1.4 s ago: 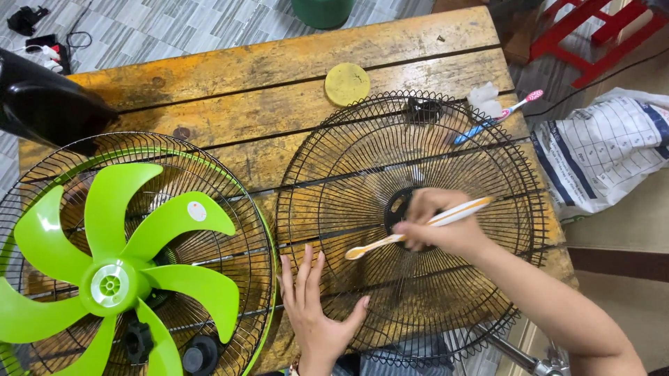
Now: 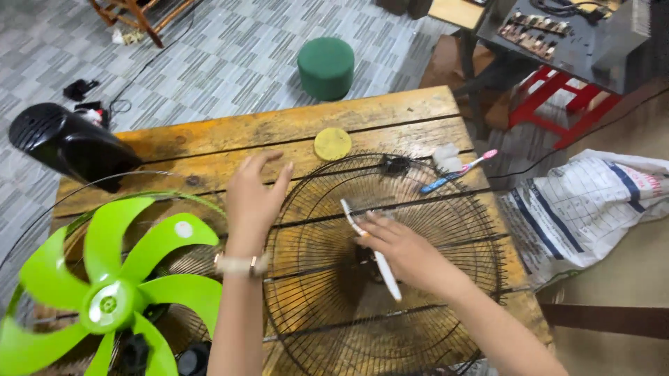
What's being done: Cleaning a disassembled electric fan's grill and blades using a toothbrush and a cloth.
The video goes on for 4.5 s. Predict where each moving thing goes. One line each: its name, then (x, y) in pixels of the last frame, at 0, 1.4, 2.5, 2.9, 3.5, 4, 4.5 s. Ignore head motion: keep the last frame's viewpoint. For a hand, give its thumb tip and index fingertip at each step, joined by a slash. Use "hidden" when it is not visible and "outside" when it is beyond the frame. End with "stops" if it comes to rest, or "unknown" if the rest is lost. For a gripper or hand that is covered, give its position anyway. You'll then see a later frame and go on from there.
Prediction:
white and orange toothbrush: (372, 248) (351, 227) stops
round yellow sponge: (332, 144) (299, 233) (349, 275) (329, 275) (336, 275) (346, 271) (351, 240)
left hand: (291, 170)/(285, 158) (293, 221)/(314, 227) (325, 292)/(302, 261) (316, 292)/(292, 257) (319, 294)/(304, 262) (320, 296)/(305, 266) (318, 297)/(305, 269)
right hand: (385, 248)/(360, 238) (384, 226)/(371, 216) (336, 274)/(329, 263) (314, 278)/(313, 268) (329, 266)/(329, 264) (339, 262)/(338, 258) (351, 234)/(349, 232)

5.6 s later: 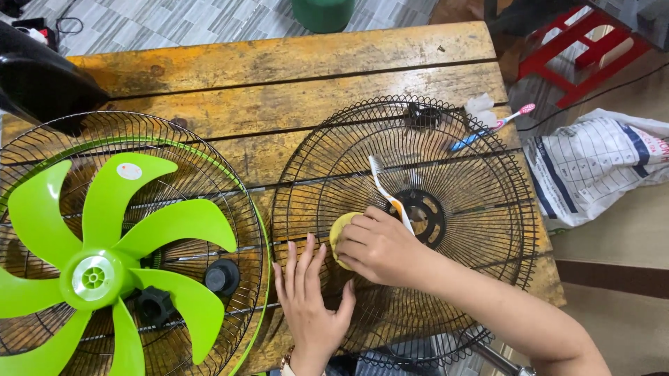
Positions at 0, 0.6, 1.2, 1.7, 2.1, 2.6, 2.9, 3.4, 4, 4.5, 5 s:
round yellow sponge: (350, 238) (350, 236) (352, 234) (362, 228) (374, 218) (348, 238) (352, 235) (366, 229) (342, 256) (344, 256) (347, 262)
left hand: (351, 282)/(324, 247) (351, 283)/(317, 245) (352, 282)/(306, 245) (352, 282)/(307, 246) (351, 282)/(306, 246) (350, 284)/(307, 246) stops
right hand: (343, 254)/(342, 249) (346, 260)/(341, 249) (350, 254)/(350, 244) (367, 247)/(365, 238) (377, 237)/(371, 228) (350, 265)/(343, 253) (356, 262)/(348, 248) (374, 249)/(372, 243) (341, 269)/(337, 253) (344, 265)/(343, 256) (351, 265)/(352, 254)

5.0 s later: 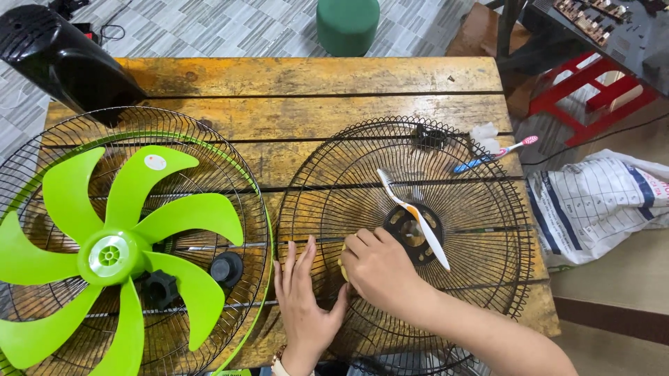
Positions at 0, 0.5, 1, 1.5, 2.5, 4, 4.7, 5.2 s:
round yellow sponge: (346, 262) (363, 264) (364, 248) (357, 224) (339, 232) (339, 228) (353, 225) (364, 233)
right hand: (350, 266)/(352, 255) (364, 257)/(361, 244) (364, 253)/(359, 243) (358, 223)/(348, 210) (348, 244)/(339, 231) (335, 235)/(328, 224) (364, 242)/(364, 239) (351, 238)/(349, 227)

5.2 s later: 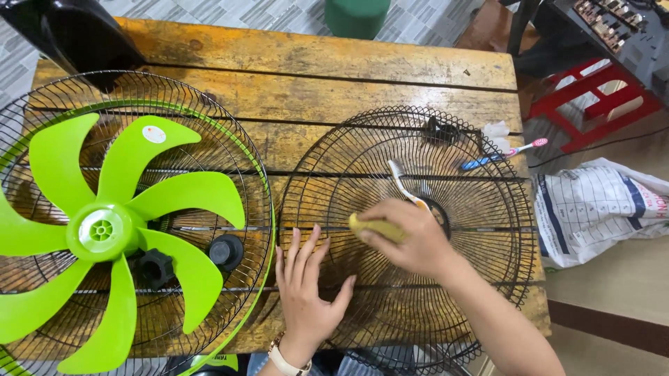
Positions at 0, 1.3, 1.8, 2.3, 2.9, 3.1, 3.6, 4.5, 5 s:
round yellow sponge: (376, 228) (378, 242) (342, 234) (346, 235) (350, 237) (351, 250) (373, 218) (349, 247) (363, 319)
left hand: (354, 277)/(330, 241) (354, 278)/(326, 239) (351, 280)/(322, 240) (347, 282)/(317, 243) (349, 291)/(322, 251) (341, 294)/(319, 252) (339, 291)/(312, 255) (328, 286)/(311, 252) (330, 290)/(313, 256)
right hand: (362, 232)/(361, 220) (369, 238)/(371, 233) (350, 240)/(346, 234) (360, 241)/(364, 239) (358, 244)/(359, 243) (357, 266)/(363, 262) (373, 226)/(372, 204) (358, 271)/(357, 264) (377, 325)/(368, 321)

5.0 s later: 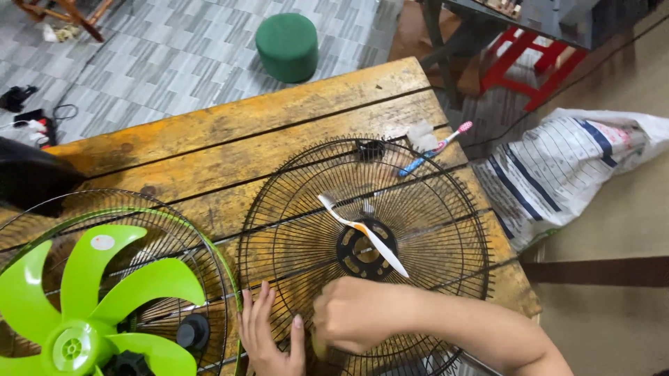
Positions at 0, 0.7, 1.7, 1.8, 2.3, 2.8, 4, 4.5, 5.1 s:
round yellow sponge: (319, 341) (306, 262) (298, 279) (297, 279) (289, 272) hidden (353, 241) (338, 247) (342, 249)
left hand: (299, 319)/(274, 293) (347, 339)/(338, 317) (345, 336)/(335, 316) (343, 337)/(333, 317) (339, 339)/(333, 319) (338, 337)/(331, 317) outside unknown
right hand: (333, 342)/(324, 340) (302, 285)/(287, 259) (307, 285)/(291, 271) (304, 278)/(289, 269) (301, 276)/(300, 272) (314, 270)/(314, 262) (342, 242)/(338, 231) (326, 249)/(329, 240) (334, 249)/(330, 240)

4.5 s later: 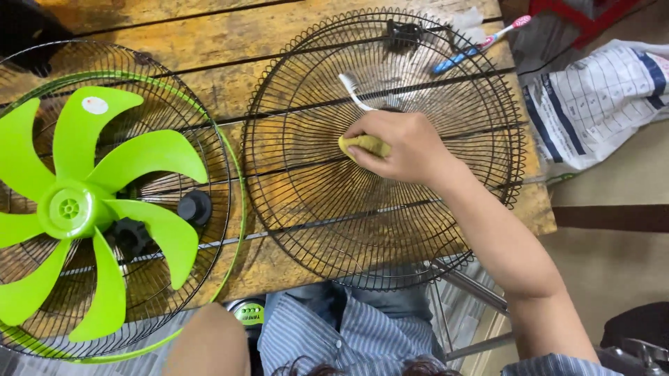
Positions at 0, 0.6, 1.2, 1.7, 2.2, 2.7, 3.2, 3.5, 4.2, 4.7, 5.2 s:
round yellow sponge: (364, 146) (369, 149) (302, 165) (307, 165) (311, 165) (313, 159) (315, 151) (317, 146) (323, 146) (319, 152) (315, 158)
right hand: (351, 146)/(354, 137) (359, 149)/(356, 137) (313, 169)/(310, 162) (346, 169)/(351, 166) (320, 173)/(316, 163) (333, 150)/(345, 160) (323, 179)/(328, 168) (320, 149)/(319, 148) (326, 149)/(324, 150) (345, 150)/(350, 157) (327, 162)/(328, 159)

